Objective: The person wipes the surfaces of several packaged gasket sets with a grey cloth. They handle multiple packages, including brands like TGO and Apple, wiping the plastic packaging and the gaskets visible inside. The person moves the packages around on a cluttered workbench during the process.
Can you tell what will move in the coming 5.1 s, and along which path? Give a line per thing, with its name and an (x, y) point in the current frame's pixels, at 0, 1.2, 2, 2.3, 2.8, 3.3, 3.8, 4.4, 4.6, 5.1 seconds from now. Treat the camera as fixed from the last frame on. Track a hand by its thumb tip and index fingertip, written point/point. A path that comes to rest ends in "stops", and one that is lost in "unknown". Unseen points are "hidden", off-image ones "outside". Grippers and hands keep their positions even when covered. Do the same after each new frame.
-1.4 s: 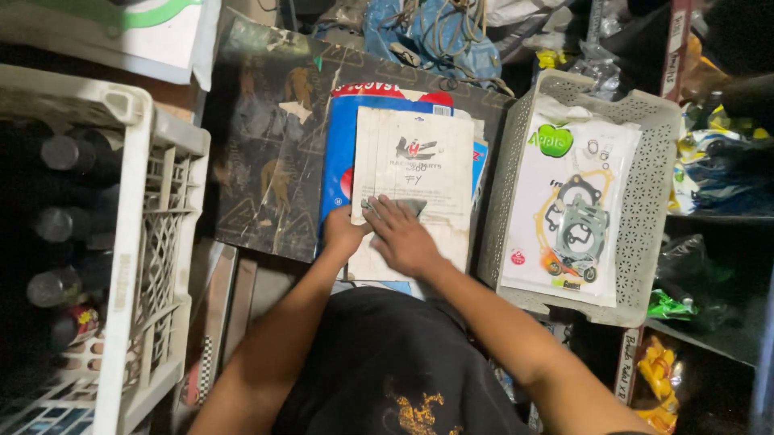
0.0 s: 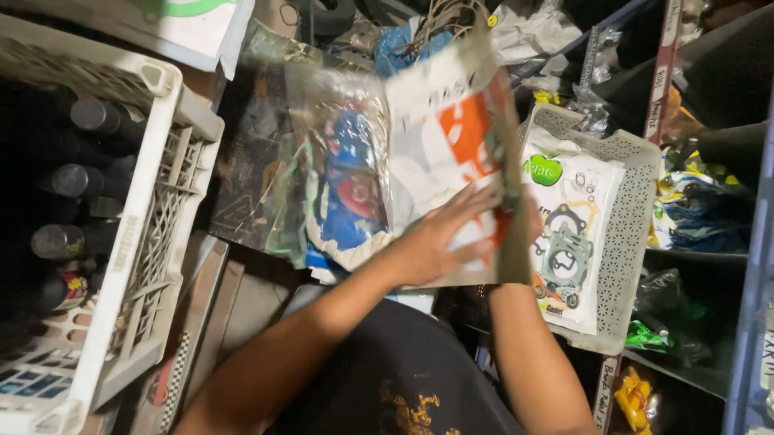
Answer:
grey cloth: hidden hidden hidden (461, 238) (497, 241) (472, 247) (451, 247) (427, 276) (431, 266) (469, 256)
white and orange gasket package: (453, 163) (422, 209) (413, 198) stops
light teal gaskets: hidden (242, 202) (355, 156) (448, 221) (469, 215) (415, 215) (415, 209) (403, 215) (409, 218) (443, 216)
black rubber ring gasket: hidden hidden (377, 245) (404, 254) (453, 270) (411, 238) (412, 233) (398, 229) (400, 234) (402, 257)
left hand: (490, 253)/(499, 203) (220, 223)/(215, 247) (362, 213)/(379, 205) (436, 259)/(453, 252) (455, 256)/(465, 251) (379, 231)/(413, 221) (379, 221)/(408, 222) (381, 215)/(360, 178) (392, 216)/(388, 205) (388, 237)/(402, 225)
right hand: (515, 200)/(516, 172) (458, 234)/(472, 203) (443, 208)/(444, 203) (511, 202)/(465, 197) (581, 211)/(523, 196) (477, 226)/(480, 218) (469, 202)/(451, 216) (424, 242)/(429, 243) (434, 244)/(442, 238) (479, 224)/(473, 220)

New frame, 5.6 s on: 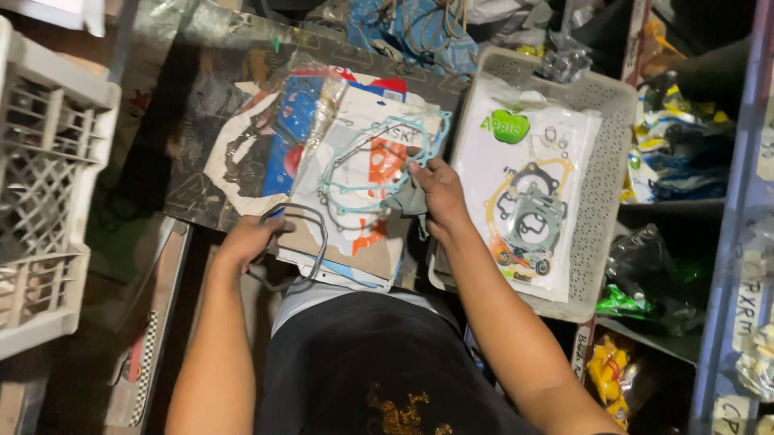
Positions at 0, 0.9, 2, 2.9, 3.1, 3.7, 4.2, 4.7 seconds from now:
grey cloth: (409, 197) (377, 215) (359, 234) (358, 211) (362, 215) (372, 214) (366, 198) (345, 205)
light teal gaskets: (381, 167) (335, 169) (331, 178) (320, 165) (320, 169) (318, 176) (312, 167) (311, 161)
black rubber ring gasket: (288, 248) (282, 198) (280, 193) (278, 180) (280, 181) (287, 187) stops
left hand: (285, 218)/(284, 240) (272, 160)/(287, 177) (276, 158)/(285, 178) (272, 147)/(284, 167) (270, 151)/(282, 169) (264, 156)/(282, 166) stops
right hand: (411, 162)/(413, 154) (384, 186)/(395, 177) (364, 208)/(397, 190) (366, 184)/(380, 170) (368, 189)/(382, 176) (379, 188)/(388, 176) (375, 170)/(382, 163) (345, 188)/(345, 179)

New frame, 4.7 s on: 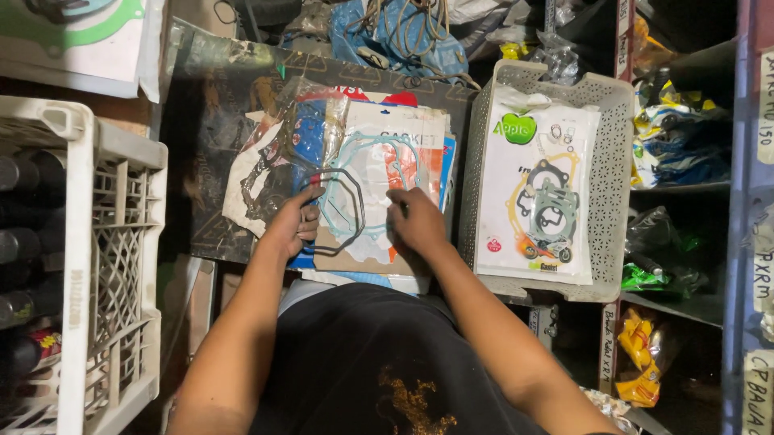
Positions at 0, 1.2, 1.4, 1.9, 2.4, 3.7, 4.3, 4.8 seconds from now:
grey cloth: (394, 225) (389, 236) (407, 227) (408, 216) (409, 214) (409, 191) (362, 110) (369, 117)
torn clear plastic cover: (283, 160) (283, 160) (283, 160) (282, 169) (277, 171) (375, 166) (358, 169) (357, 167)
black rubber ring gasket: (331, 213) (349, 221) (368, 213) (380, 198) (381, 196) (366, 188) stops
left hand: (312, 184)/(324, 189) (319, 195)/(323, 193) (337, 200)/(338, 195) (287, 199)/(287, 191) (255, 193)/(231, 201) (383, 220)/(388, 184) (378, 262)/(392, 225) (374, 261)/(389, 221)
right hand: (394, 208)/(390, 198) (381, 210)/(383, 210) (402, 202)/(404, 203) (414, 196)/(410, 184) (419, 191)/(414, 183) (410, 191)/(412, 180) (356, 131)/(351, 111) (361, 141)/(365, 106)

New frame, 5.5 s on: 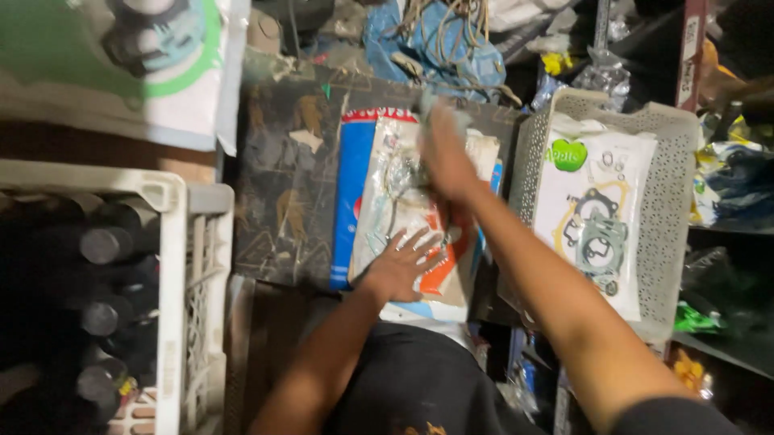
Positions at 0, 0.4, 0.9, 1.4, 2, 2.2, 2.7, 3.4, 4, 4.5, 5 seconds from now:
grey cloth: (438, 115) (416, 193) (493, 157) (424, 229) (416, 258) (419, 258) (533, 256) (764, 319) (603, 280) (546, 230) (468, 228)
white and orange gasket package: (423, 211) (429, 206) (425, 219) (415, 212) (431, 212) (424, 208) (409, 160) (601, 216) (602, 223) stops
torn clear plastic cover: (417, 205) (423, 201) (418, 212) (411, 207) (426, 207) (419, 203) (404, 155) (596, 209) (597, 219) stops
light teal gaskets: (433, 232) (433, 232) (433, 232) (433, 232) (433, 231) (432, 224) (433, 187) (613, 231) (588, 229) stops
black rubber ring gasket: (417, 220) (417, 220) (417, 220) (417, 220) (441, 226) (434, 221) (425, 185) (609, 229) (596, 231) stops
blue TGO gasket package: (353, 193) (353, 193) (353, 193) (353, 193) (353, 193) (353, 193) (353, 193) (353, 193) (353, 193) (397, 190) (414, 193)
left hand: (422, 298)/(441, 255) (431, 294)/(436, 258) (427, 303)/(442, 275) (366, 226)/(342, 215) (397, 245)/(398, 239) (393, 242)/(393, 235) (384, 214)/(381, 200) (591, 237)/(585, 221) (530, 251)/(536, 245) (396, 242)/(392, 231) (379, 213)/(358, 208)
right hand: (415, 148)/(427, 113) (416, 230)/(427, 216) (483, 180)/(498, 163) (419, 274)/(413, 253) (398, 293)/(412, 287) (413, 288)/(418, 289) (530, 269)/(541, 248) outside/(765, 310) (643, 287)/(617, 285) (526, 250)/(554, 219) (464, 226)/(490, 207)

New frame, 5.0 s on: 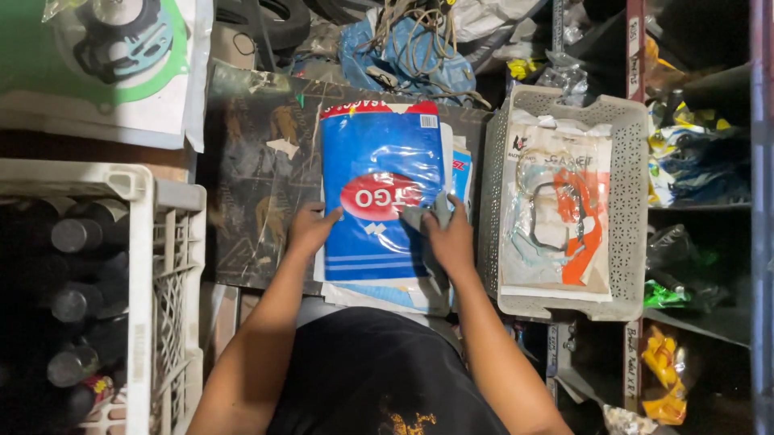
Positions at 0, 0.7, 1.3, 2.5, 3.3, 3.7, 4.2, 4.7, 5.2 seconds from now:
grey cloth: (429, 217) (420, 239) (489, 199) (379, 171) (351, 166) (335, 176) (375, 144) (345, 149) (413, 144)
blue TGO gasket package: (382, 193) (375, 193) (389, 203) (389, 202) (398, 205) (400, 208) (394, 208) stops
left hand: (344, 212)/(325, 209) (347, 211)/(337, 206) (345, 203)/(333, 173) (390, 260)/(387, 227) (391, 265)/(377, 243) (394, 266)/(381, 246) (374, 240)/(377, 215) (371, 242)/(374, 233) (373, 250)/(382, 221)
right hand: (424, 215)/(448, 196) (420, 228)/(442, 215) (472, 194)/(473, 179) (368, 193)/(363, 170) (345, 206)/(335, 187) (334, 202)/(317, 194) (362, 146)/(360, 123) (329, 184)/(326, 161) (387, 163)/(398, 135)

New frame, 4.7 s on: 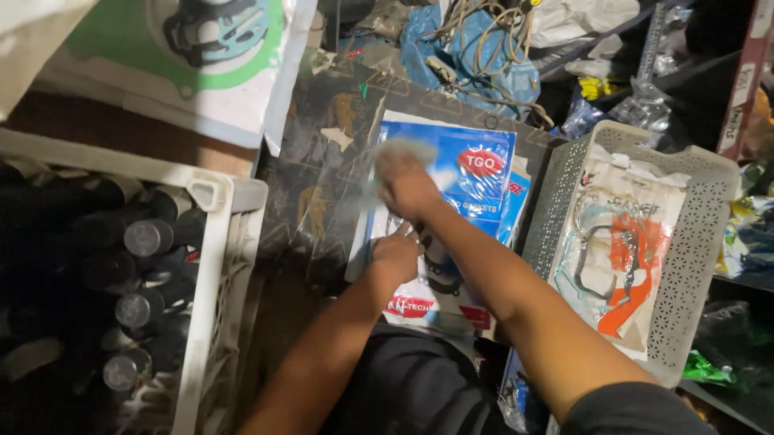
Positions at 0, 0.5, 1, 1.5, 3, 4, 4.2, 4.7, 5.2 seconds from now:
grey cloth: (402, 158) (476, 170) (405, 197) (466, 215) (429, 301) (478, 295) (467, 286) (475, 240) (454, 202)
blue TGO gasket package: (438, 224) (433, 226) (429, 224) (455, 241) (454, 225) (454, 238) (452, 234) (448, 221) (446, 216)
left hand: (414, 263)/(417, 252) (413, 270)/(425, 241) (405, 270)/(416, 255) (388, 298)/(378, 251) (362, 270)/(367, 259) (420, 308)/(397, 276) (434, 307)/(435, 272) (427, 299)/(433, 272) (423, 290)/(430, 268)
right hand: (378, 192)/(379, 166) (445, 183)/(461, 157) (384, 229)/(384, 218) (462, 226)/(482, 204) (429, 337)/(413, 316) (463, 315)/(454, 291) (443, 319)/(436, 290) (452, 266)/(458, 231) (428, 228)/(429, 216)

